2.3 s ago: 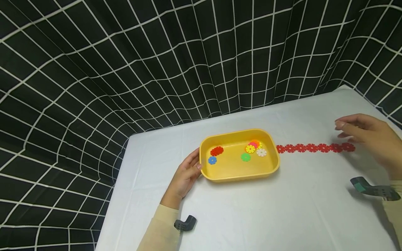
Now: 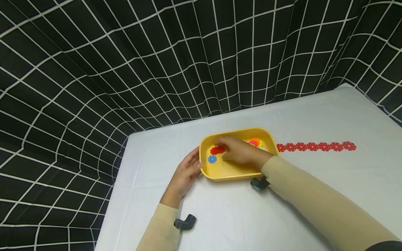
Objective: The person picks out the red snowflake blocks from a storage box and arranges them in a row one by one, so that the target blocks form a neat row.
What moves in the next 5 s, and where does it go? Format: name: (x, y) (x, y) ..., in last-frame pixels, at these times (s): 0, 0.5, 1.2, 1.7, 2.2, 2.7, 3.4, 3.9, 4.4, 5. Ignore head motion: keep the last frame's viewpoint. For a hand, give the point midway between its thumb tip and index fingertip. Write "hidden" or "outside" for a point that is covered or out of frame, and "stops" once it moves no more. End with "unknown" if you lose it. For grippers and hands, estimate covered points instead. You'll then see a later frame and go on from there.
red snowflake block: (220, 149) (222, 149) (225, 144) (233, 139) (262, 134) (302, 137) (356, 136) hidden hidden (362, 144)
right hand: (221, 151) (226, 154) (227, 145) (238, 141) (265, 132) (304, 133) (359, 130) unknown

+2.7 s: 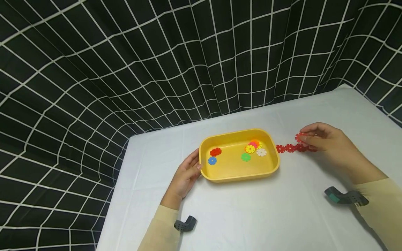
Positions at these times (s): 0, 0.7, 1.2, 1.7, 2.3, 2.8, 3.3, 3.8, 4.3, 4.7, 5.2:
red snowflake block: (301, 138) (354, 136) hidden hidden (360, 144) stops
right hand: (303, 134) (358, 131) unknown

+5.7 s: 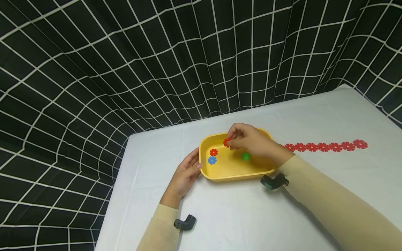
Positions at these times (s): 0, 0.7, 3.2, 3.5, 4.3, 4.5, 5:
red snowflake block: (227, 142) (256, 140) hidden hidden (369, 141) stops
right hand: (232, 141) (260, 137) unknown

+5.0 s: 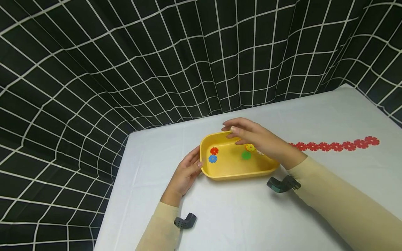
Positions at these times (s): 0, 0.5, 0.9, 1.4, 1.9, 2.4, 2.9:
red snowflake block: (214, 151) (214, 151) (214, 151) (221, 155) (221, 148) (240, 138) (287, 131)
right hand: (231, 128) (212, 137) (216, 153) (221, 156) (223, 148) (244, 136) (286, 127)

